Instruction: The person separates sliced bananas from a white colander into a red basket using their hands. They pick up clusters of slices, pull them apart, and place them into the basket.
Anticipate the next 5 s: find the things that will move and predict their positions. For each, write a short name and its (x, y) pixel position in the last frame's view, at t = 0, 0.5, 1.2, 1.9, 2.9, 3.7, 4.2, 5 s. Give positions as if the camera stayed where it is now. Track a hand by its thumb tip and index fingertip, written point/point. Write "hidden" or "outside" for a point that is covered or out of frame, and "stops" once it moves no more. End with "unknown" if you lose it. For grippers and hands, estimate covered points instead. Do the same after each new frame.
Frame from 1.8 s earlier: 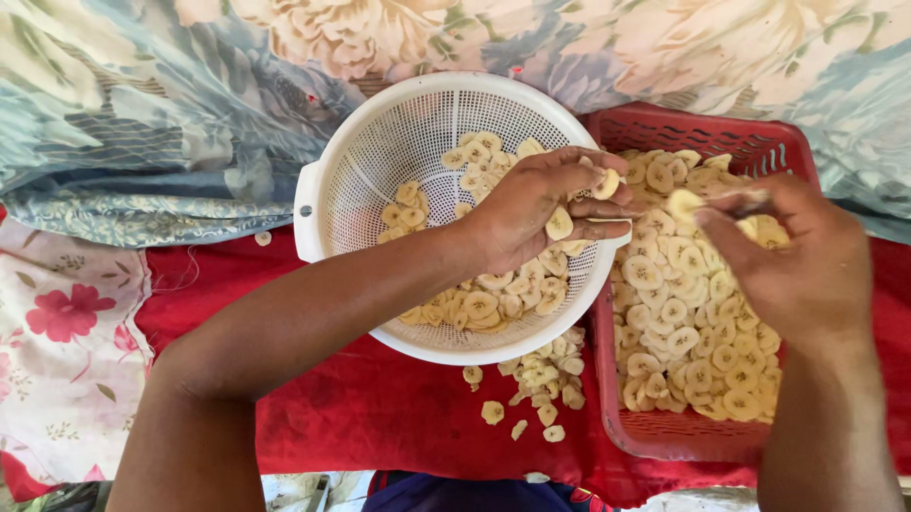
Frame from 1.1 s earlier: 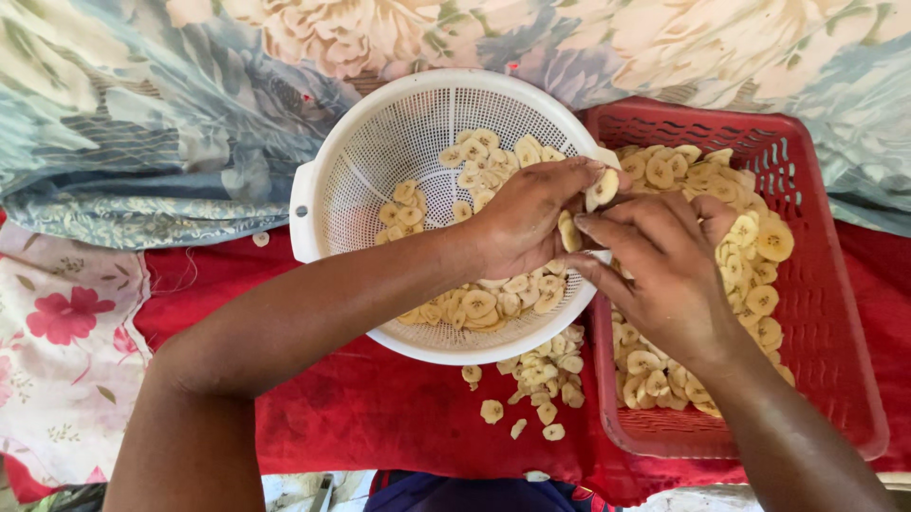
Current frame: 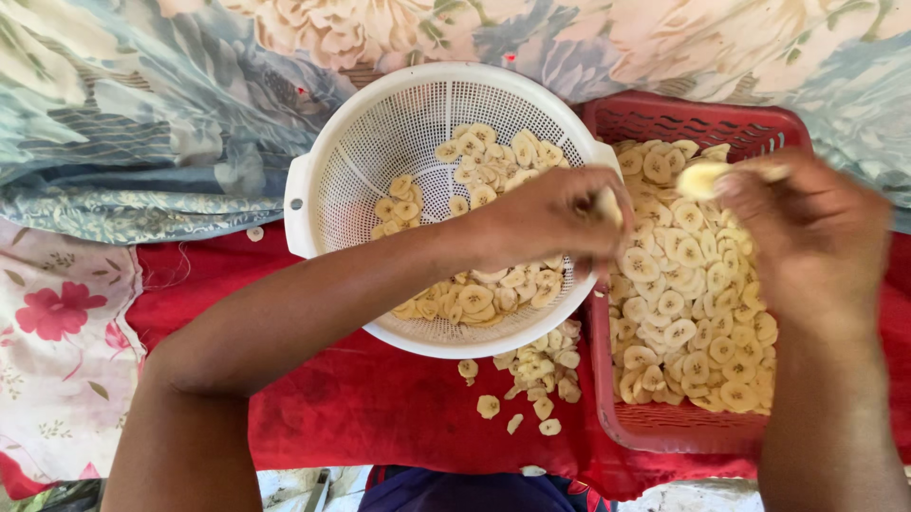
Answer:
small handful of banana slices: (608, 206) (575, 361) hidden hidden hidden hidden hidden hidden
large clump of banana slices: hidden hidden hidden hidden (525, 227) (545, 215) (544, 209) (547, 199)
banana slice: (703, 179) (717, 205) hidden hidden hidden hidden hidden hidden
banana slice: hidden hidden hidden hidden hidden hidden (599, 182) (668, 190)
left hand: (625, 243)/(622, 240) (593, 360)/(596, 364) (540, 147)/(538, 141) (505, 213)/(497, 200) (531, 260)/(511, 250) (545, 195)/(586, 181) (564, 175)/(575, 187) (565, 156)/(582, 167)
right hand: (727, 188)/(732, 174) (730, 204)/(757, 212) (642, 300)/(648, 299) (648, 273)/(653, 246) (640, 279)/(643, 247) (624, 219)/(626, 194) (615, 191)/(614, 173) (709, 196)/(708, 190)

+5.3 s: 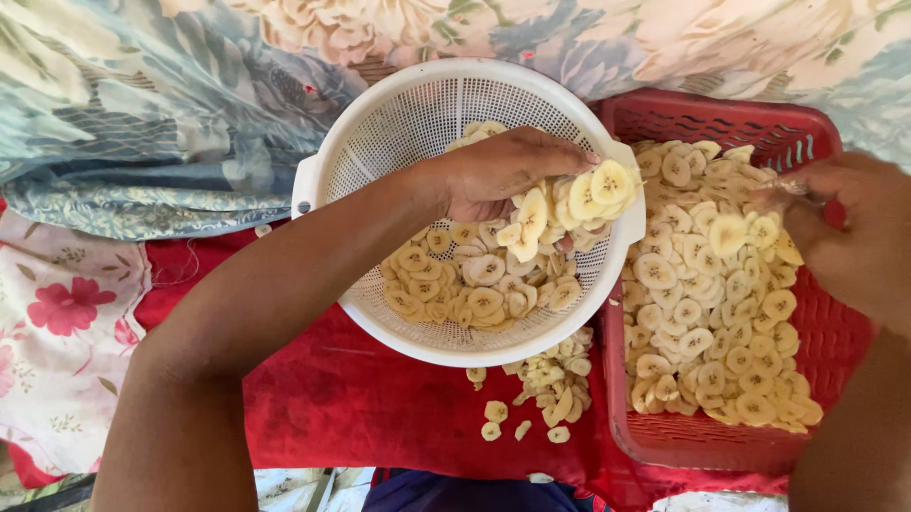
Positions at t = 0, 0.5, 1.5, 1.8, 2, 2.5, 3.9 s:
large clump of banana slices: (569, 205) (556, 219) (569, 205) (562, 208) (561, 209) (567, 207) (564, 214)
banana slice: hidden hidden hidden (595, 187) (594, 189) (628, 181) hidden
left hand: (589, 160)/(606, 179) (595, 190)/(606, 200) (588, 154)/(602, 183) (584, 163)/(597, 192) (585, 167)/(593, 193) (591, 165)/(600, 185) (589, 179)/(598, 193)
right hand: (778, 207)/(766, 188) (599, 222)/(626, 184) (616, 249)/(643, 202) (577, 245)/(602, 202) (581, 242)/(601, 206) (652, 192)/(648, 178) (606, 236)/(627, 201)

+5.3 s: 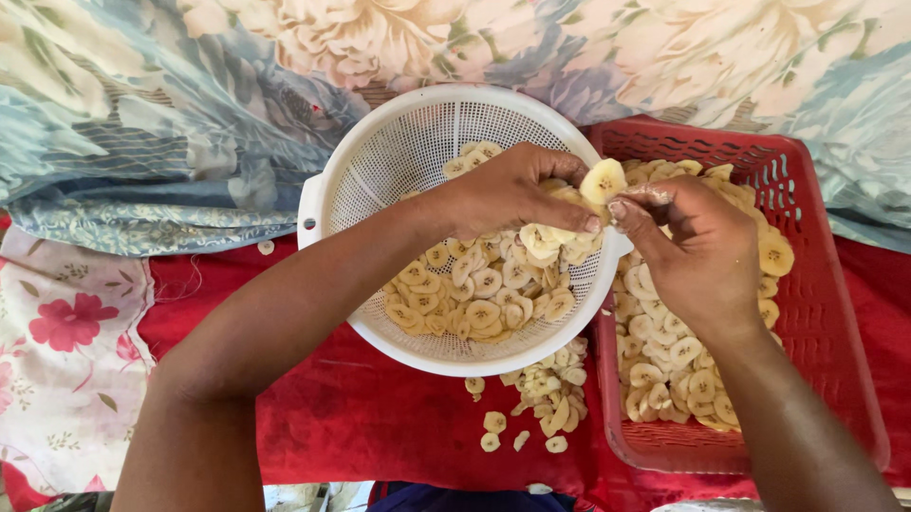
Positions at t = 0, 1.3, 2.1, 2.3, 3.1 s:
left hand: (594, 226)/(604, 205) (583, 224)/(594, 214) (584, 235)/(600, 223) (591, 224)/(600, 220) (594, 202)/(607, 226)
right hand: (621, 212)/(629, 197) (709, 227)/(711, 193) (635, 241)/(633, 211) (624, 247)/(632, 213) (617, 262)/(629, 219)

